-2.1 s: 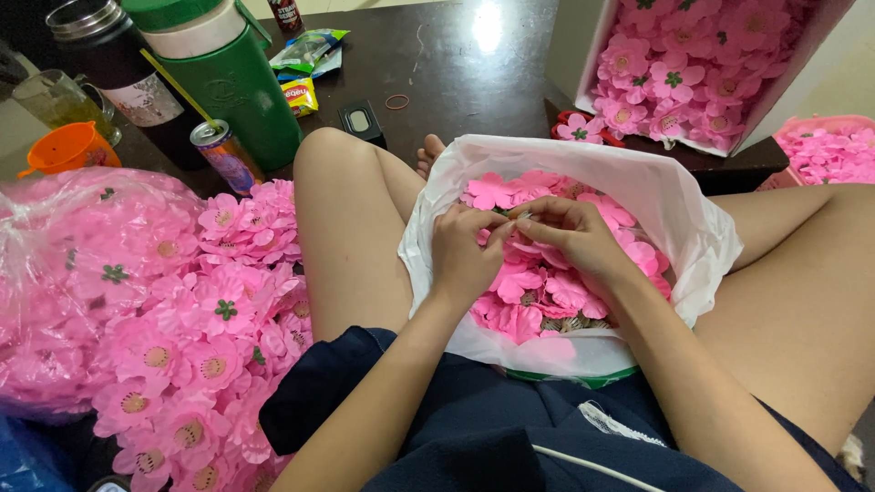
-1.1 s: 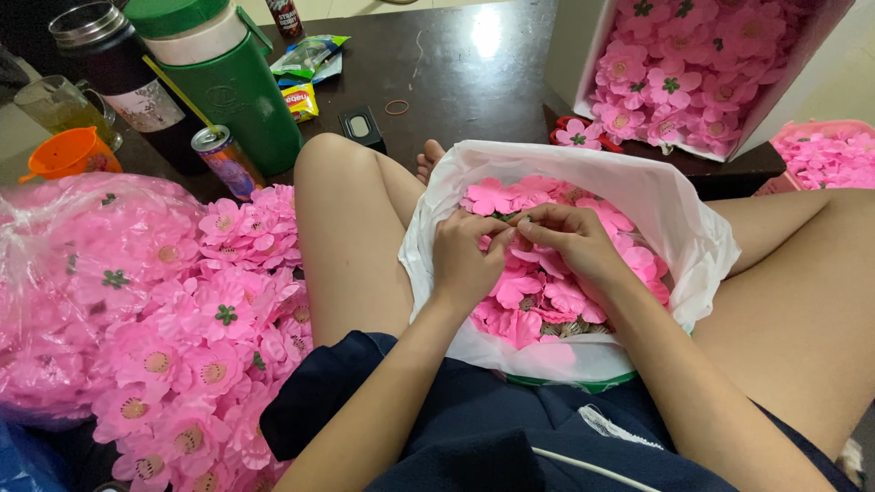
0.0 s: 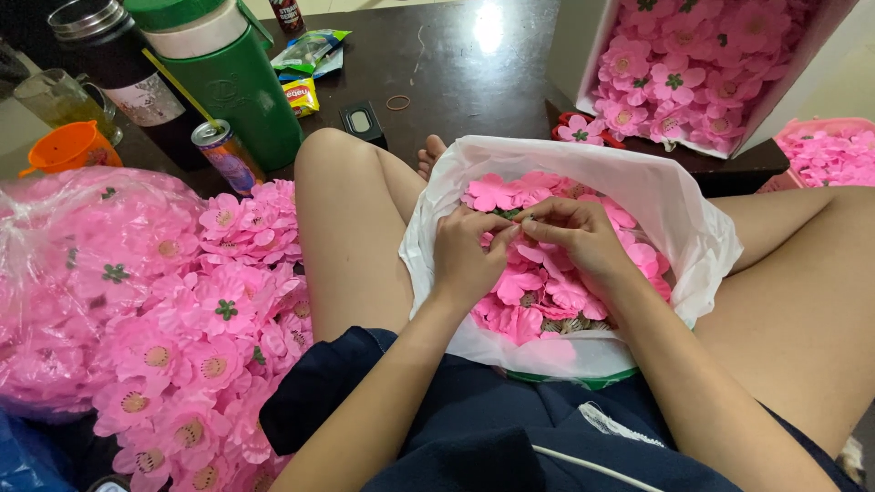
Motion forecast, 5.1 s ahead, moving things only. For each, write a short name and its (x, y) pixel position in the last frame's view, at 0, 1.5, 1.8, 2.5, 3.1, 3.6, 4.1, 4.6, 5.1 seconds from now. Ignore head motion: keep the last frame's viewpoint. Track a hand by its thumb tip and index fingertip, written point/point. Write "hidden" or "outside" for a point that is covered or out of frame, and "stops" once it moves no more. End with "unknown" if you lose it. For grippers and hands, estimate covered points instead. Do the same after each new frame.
small flower stamen piece: (521, 220) (521, 221) (518, 223) (610, 173) (599, 180) (568, 183) (541, 202) (532, 211) (530, 212)
small pink fabric petal layer: hidden hidden hidden hidden hidden (520, 183) (511, 195) (511, 203) (495, 199)
left hand: (516, 230)/(513, 230) (518, 231)/(511, 235) (516, 234)/(509, 237) (470, 236)/(468, 201) (486, 192)/(489, 189) (506, 190)/(500, 182) (498, 203)/(503, 207) (513, 205)/(496, 195) (496, 197)/(506, 200)
right hand: (523, 228)/(519, 218) (521, 228)/(522, 215) (518, 230)/(519, 218) (613, 171)/(615, 168) (604, 174)/(603, 176) (576, 183)/(572, 174) (548, 205)/(543, 191) (539, 216)/(536, 205) (535, 217)/(532, 210)

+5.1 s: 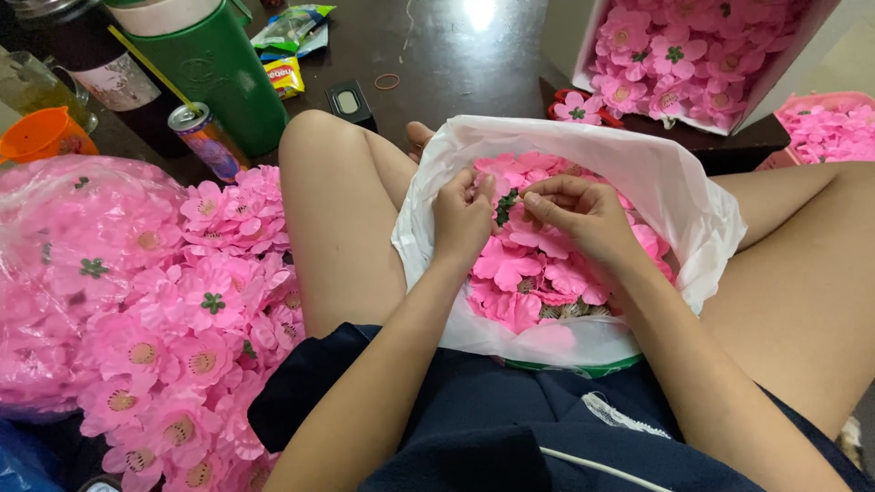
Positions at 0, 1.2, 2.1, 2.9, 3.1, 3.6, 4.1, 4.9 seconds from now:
small pink fabric petal layer: (487, 183) (507, 191) stops
left hand: (488, 181)/(499, 184) (497, 190)/(500, 186) (501, 189)/(505, 185) stops
right hand: (529, 202)/(525, 194) (529, 199)/(526, 192) (525, 199)/(529, 175) stops

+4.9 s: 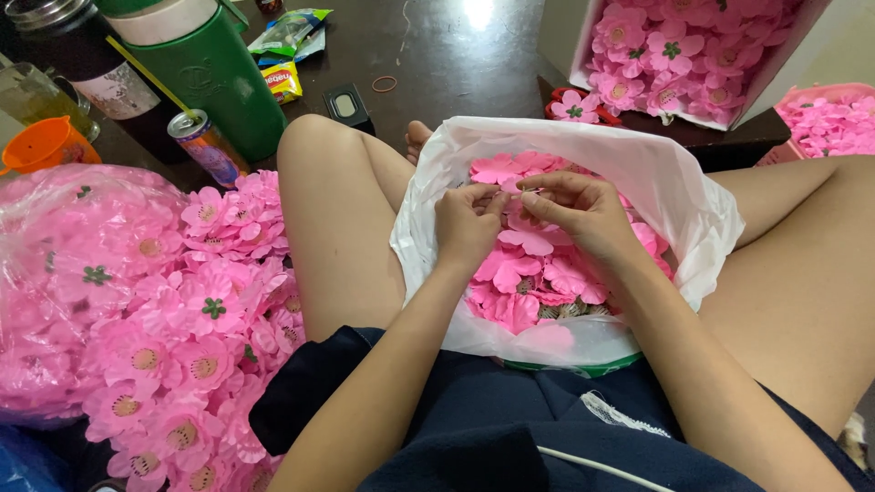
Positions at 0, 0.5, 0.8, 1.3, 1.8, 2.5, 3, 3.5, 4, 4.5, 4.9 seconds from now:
small pink fabric petal layer: (510, 191) (509, 191) (511, 190) (509, 191) (511, 191) (518, 188) (521, 188) (535, 186) (537, 183) (561, 184) (563, 177)
left hand: (500, 194)/(500, 193) (508, 200)/(503, 194) (511, 201)/(505, 196) (501, 196)/(503, 194) (506, 199)/(506, 195) (500, 190)/(508, 192) (504, 192)/(509, 194) (520, 193)/(526, 199) (526, 192)/(529, 199) (490, 171)/(486, 173) (521, 174)/(479, 160)
right hand: (528, 202)/(525, 181) (527, 203)/(523, 182) (522, 203)/(523, 181) (522, 205)/(525, 181) (521, 205)/(522, 186) (522, 205)/(525, 196) (523, 199)/(531, 191) (532, 192)/(541, 196) (532, 190)/(548, 193) (547, 185)/(560, 174) (556, 174)/(566, 174)

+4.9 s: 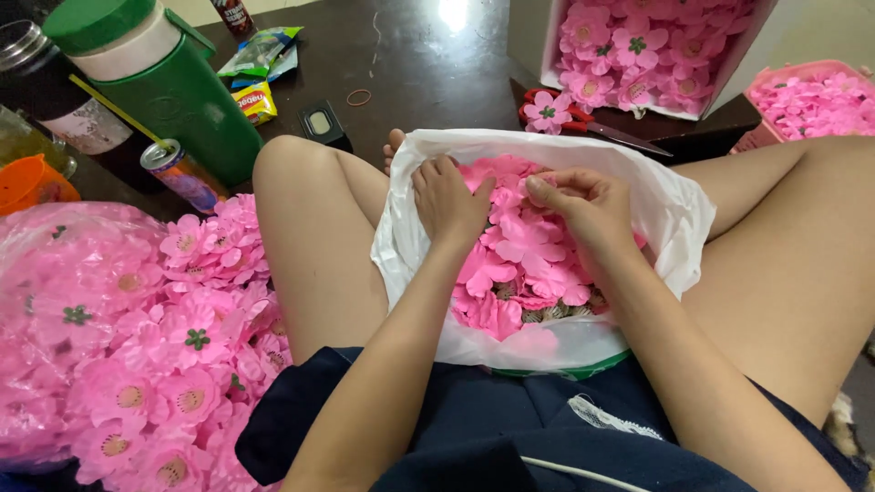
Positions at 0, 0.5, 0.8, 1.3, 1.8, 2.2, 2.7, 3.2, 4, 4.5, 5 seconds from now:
small flower stamen piece: hidden hidden (555, 169) (581, 162) hidden hidden hidden hidden hidden (566, 159) hidden
small pink fabric petal layer: (533, 183) (536, 176) (555, 168) (581, 162) (548, 164) hidden hidden hidden (570, 159) (566, 159) hidden
large pink fabric petal layer: hidden (496, 179) (513, 188) (538, 162) (509, 174) (510, 178) (511, 176) (523, 171) (569, 159) stops
left hand: (496, 181)/(454, 169) (483, 164)/(477, 168) (512, 171)/(497, 176) (484, 163)/(474, 160) (480, 167)/(480, 163) (495, 172)/(500, 171) (492, 171)/(501, 163) (497, 175)/(499, 150) (507, 185)/(501, 201) (483, 192)/(495, 159) (493, 186)/(489, 182)
right hand: (526, 181)/(537, 180) (529, 176)/(542, 177) (525, 191)/(555, 159) (543, 180)/(575, 154) (542, 165)/(550, 154) (500, 206)/(514, 188) (503, 201)/(520, 184) (504, 191)/(523, 169) (558, 153)/(573, 160) (536, 182)/(561, 167) (548, 163)/(559, 169)

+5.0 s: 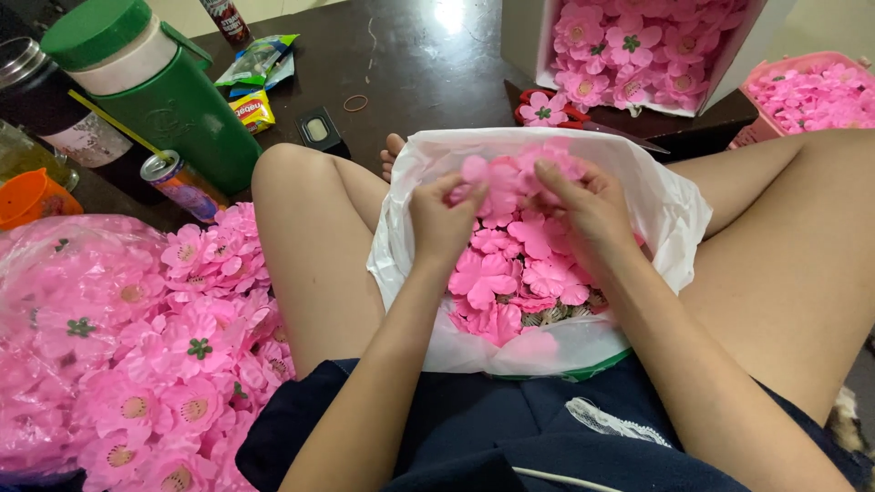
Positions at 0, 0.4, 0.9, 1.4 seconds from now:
large pink fabric petal layer: (552, 163) (511, 191) (507, 190) (512, 182)
left hand: (482, 189)/(479, 186) (469, 203)/(476, 190) (477, 184)/(481, 177) (481, 181)/(493, 186)
right hand: (535, 165)/(546, 171) (475, 232)/(495, 193) (484, 216)/(505, 193) (510, 198)/(535, 164)

